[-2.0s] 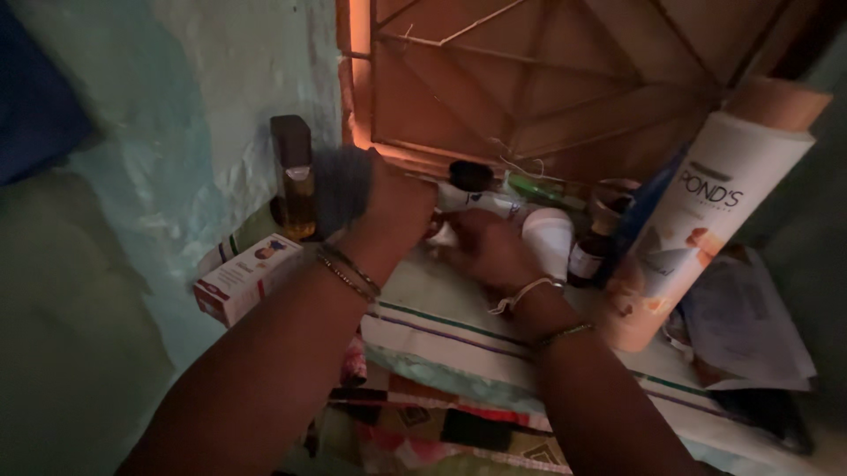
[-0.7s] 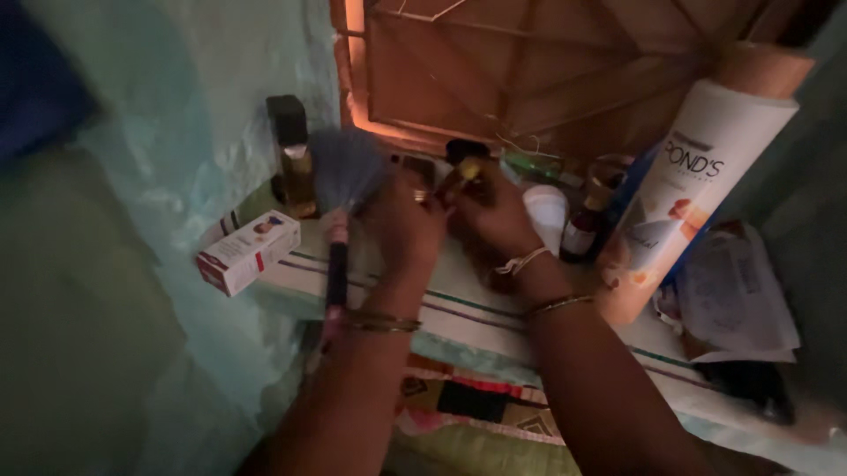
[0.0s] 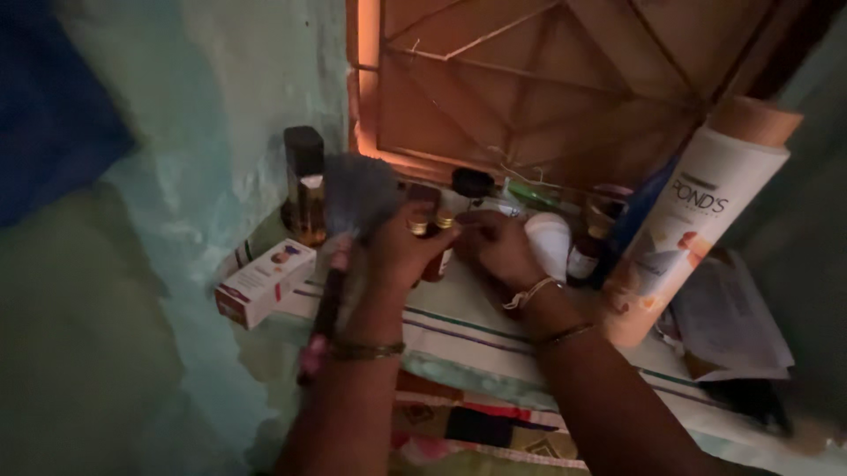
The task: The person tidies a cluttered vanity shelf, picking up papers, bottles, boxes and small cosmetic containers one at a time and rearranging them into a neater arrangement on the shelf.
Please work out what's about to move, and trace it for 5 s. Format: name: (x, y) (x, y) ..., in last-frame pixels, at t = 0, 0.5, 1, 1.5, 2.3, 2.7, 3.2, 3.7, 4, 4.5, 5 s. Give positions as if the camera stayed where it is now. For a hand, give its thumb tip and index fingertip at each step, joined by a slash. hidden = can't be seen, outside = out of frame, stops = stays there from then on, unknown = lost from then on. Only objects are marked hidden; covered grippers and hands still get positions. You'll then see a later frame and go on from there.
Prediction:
small gold-capped brown bottle: (418, 229) (420, 227) (419, 223) (412, 220) (412, 227) (399, 226) (397, 228) (394, 227) stops
small gold-capped brown bottle: (439, 249) (434, 225) (428, 208) (419, 204) (418, 210) (404, 209) (402, 212) (399, 211) stops
round black-lidded jar: (470, 186) (470, 180) (493, 192) (488, 232) (471, 237) (458, 241) stops
crumpled brown rag: (487, 280) (487, 280) (487, 280) (487, 280) (464, 189) (392, 163) (454, 187) (425, 186) (474, 222) (507, 195) (472, 234)
left hand: (458, 232)/(429, 203) (446, 221)/(421, 203) (440, 207)/(420, 190) (431, 203)/(414, 192) (431, 211)/(412, 205) (418, 211)/(398, 201) (414, 213)/(393, 209) (413, 210)/(390, 207) (413, 207)/(392, 201) stops
right hand: (462, 233)/(458, 220) (462, 216)/(468, 183) (502, 211)/(503, 213) (493, 293)/(486, 280) (471, 223)/(477, 193) (386, 192)/(386, 167) (471, 229)/(473, 202) (442, 199)/(434, 180) (487, 224)/(483, 219) (522, 186)/(515, 180) (470, 244)/(472, 244)

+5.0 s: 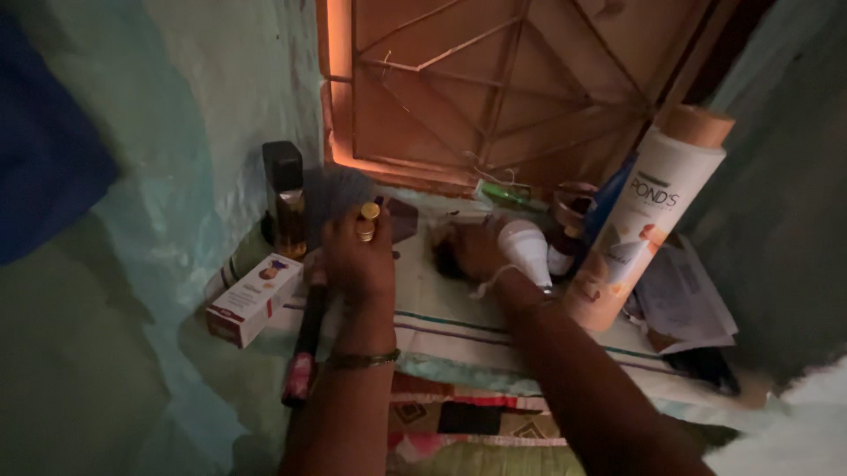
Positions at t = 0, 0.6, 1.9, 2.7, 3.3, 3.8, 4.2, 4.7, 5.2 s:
small white and red carton: (254, 299) (254, 299) (254, 299) (254, 299) (254, 299) (254, 299) (254, 299) (254, 299) (207, 319)
small gold-capped brown bottle: (365, 231) (367, 231) hidden (452, 221) (464, 228) (476, 235) (488, 242) stops
small gold-capped brown bottle: (371, 214) (366, 212) hidden (471, 231) (481, 225) (490, 219) stops
round black-lidded jar: (449, 259) (449, 259) (449, 259) (449, 259) (449, 259) (447, 300) (372, 297) (376, 303) (330, 290)
crumpled brown rag: (447, 237) (428, 274) (506, 187) (501, 205) (493, 205) (429, 240) (395, 260) stops
left hand: (384, 213)/(361, 210) (375, 213)/(350, 207) (469, 183)/(467, 171) (461, 215)/(449, 201) (481, 248)/(474, 229) (435, 299)/(428, 284) (340, 265)/(324, 259) (325, 249)/(312, 249) (285, 273)/(267, 268)
right hand: (445, 245)/(446, 244) (433, 274)/(413, 265) (501, 189)/(515, 171) (511, 185)/(517, 171) (509, 185)/(516, 171) (442, 228)/(433, 197) (404, 273)/(389, 256) (414, 261)/(403, 250) (406, 269)/(399, 258)

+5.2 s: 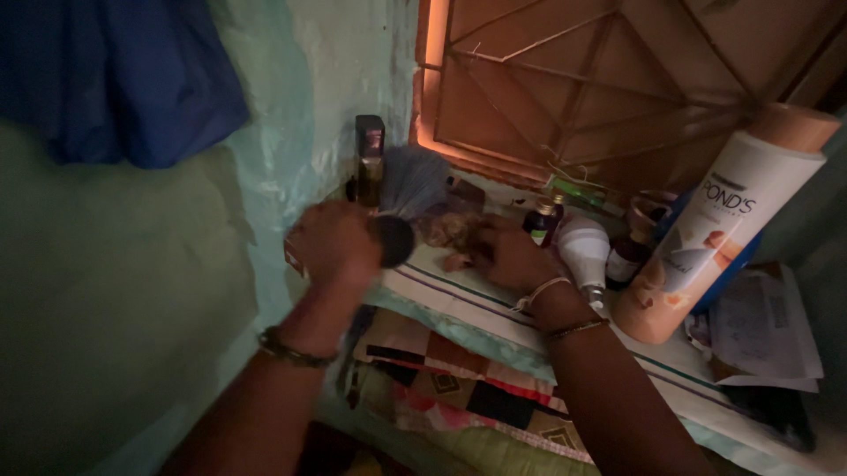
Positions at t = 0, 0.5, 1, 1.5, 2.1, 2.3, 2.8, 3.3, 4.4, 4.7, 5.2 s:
small white and red carton: (296, 249) (346, 221) (460, 215) (475, 200) (564, 182) (569, 181) (604, 171) (617, 194) (588, 206) stops
round black-lidded jar: (389, 242) (369, 256) (448, 262) (482, 232) (468, 205) (467, 207) (491, 220) (513, 229) (500, 206) (578, 180) (628, 195)
left hand: (367, 238)/(355, 231) (359, 246)/(353, 237) (449, 236)/(452, 220) (477, 210)/(476, 195) (487, 182)/(478, 167) (466, 187)/(449, 170) (502, 227)/(495, 216) (527, 228)/(525, 213) (490, 210)/(480, 210) (507, 205)/(500, 191) (518, 236)/(503, 213)
right hand: (475, 257)/(470, 246) (474, 240)/(468, 222) (480, 230)/(478, 197) (487, 233)/(489, 200) (563, 180)/(590, 154) (565, 191)/(599, 165) (599, 187)/(656, 164) (606, 199)/(676, 190) (508, 239)/(491, 204) (580, 205)/(597, 166) (597, 170)/(626, 174)

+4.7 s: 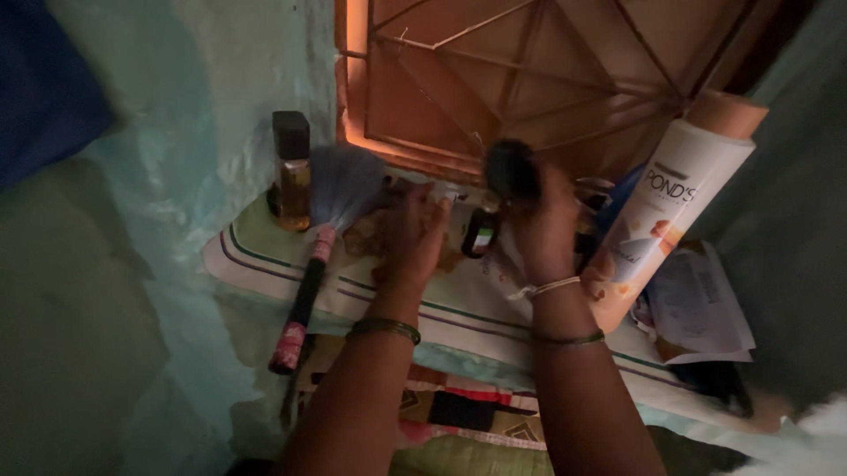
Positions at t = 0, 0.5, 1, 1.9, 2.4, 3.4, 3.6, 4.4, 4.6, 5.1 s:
amber oil bottle with black cap: (292, 172) (292, 172) (292, 172) (292, 172) (297, 151) (211, 90) (205, 85) (209, 99) (213, 108) (255, 144)
blue duster with pink and black handle: (323, 239) (323, 239) (323, 239) (332, 171) (334, 182) (271, 144) (275, 143) (272, 150) (272, 154) (301, 180)
round black-lidded jar: (512, 172) (560, 184) (553, 183) (540, 180) stops
crumpled brown rag: (379, 238) (376, 237) (421, 238) (386, 237) (384, 237) (373, 209) (352, 200) (329, 250) (341, 253) (361, 243)
left hand: (444, 201)/(435, 186) (458, 231)/(440, 209) (416, 224)/(402, 219) (336, 183)/(321, 173) (336, 181)/(321, 163) (298, 157)/(299, 109) (303, 165)/(307, 115) (298, 165)/(299, 124) (298, 171)/(297, 128) (323, 194)/(320, 160)
right hand: (517, 196)/(530, 157) (530, 161)/(556, 163) (422, 232)/(422, 224) (394, 275)/(387, 254) (398, 273)/(391, 256) (362, 231)/(368, 222) (333, 221)/(336, 208) (326, 305)/(326, 246) (343, 288)/(357, 234) (315, 268)/(320, 239)

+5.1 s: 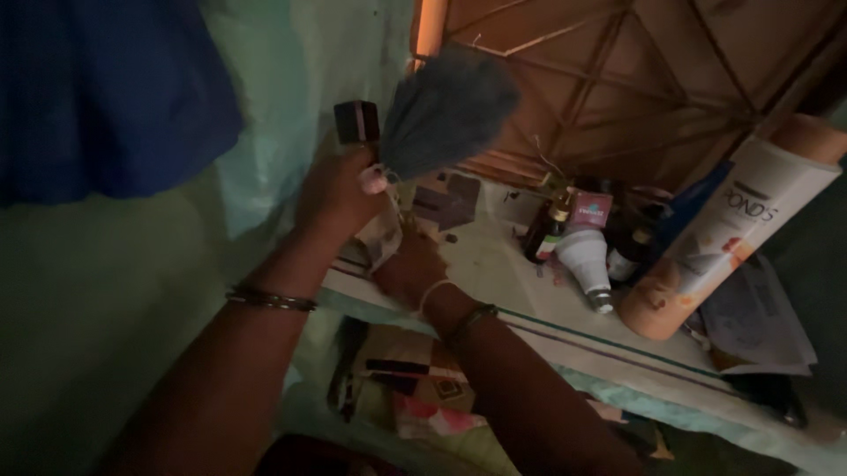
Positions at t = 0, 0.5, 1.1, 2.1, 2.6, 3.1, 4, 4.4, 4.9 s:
amber oil bottle with black cap: (357, 148) (366, 159) (340, 146) (356, 140) (382, 170) (382, 170) (362, 166) (365, 157) (369, 177)
blue duster with pink and black handle: (376, 178) (388, 191) (360, 181) (375, 173) (405, 204) (433, 200) (437, 198) (448, 193) (467, 184)
crumpled brown rag: (417, 238) (458, 231) (368, 272) (383, 303) (483, 257) (521, 259) stops
left hand: (383, 189)/(381, 157) (392, 199)/(390, 171) (365, 190)/(363, 155) (374, 182)/(376, 146) (417, 205)/(400, 188) (403, 188)/(400, 173) (383, 203)/(359, 168) (353, 179)/(350, 143) (377, 191)/(387, 167)
right hand: (368, 259)/(371, 231) (444, 242)/(461, 229) (395, 313)/(363, 288) (396, 290)/(379, 295) (420, 208)/(420, 206) (450, 194)/(429, 201) (453, 188)/(444, 183) (463, 180)/(453, 170) (480, 167)/(470, 167)

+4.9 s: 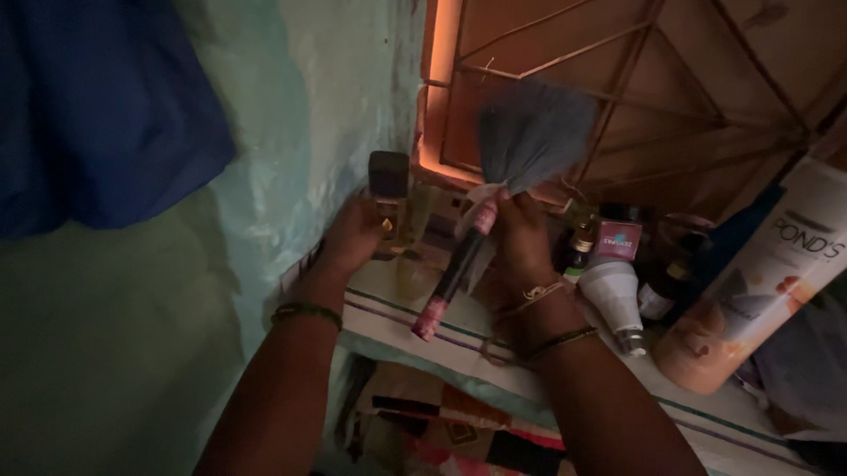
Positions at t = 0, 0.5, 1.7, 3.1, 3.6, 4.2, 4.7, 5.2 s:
tall Pond's lotion bottle: (774, 271) (774, 271) (739, 236) (451, 138) (445, 136) (419, 128) stops
blue duster with pink and black handle: (486, 212) (478, 214) (410, 264) (405, 290) stops
left hand: (393, 219)/(404, 194) (408, 220)/(395, 198) (409, 282)/(411, 266) (413, 240)/(380, 213) (408, 217)/(384, 210) (404, 202)/(373, 189) (417, 198)/(372, 189) (418, 206)/(372, 190)
right hand: (499, 194)/(489, 194) (490, 190)/(484, 182) (682, 249)/(781, 230) (432, 187)/(465, 145) (436, 229)/(451, 208) (430, 229)/(419, 202) (425, 236)/(423, 187) (427, 223)/(418, 182)

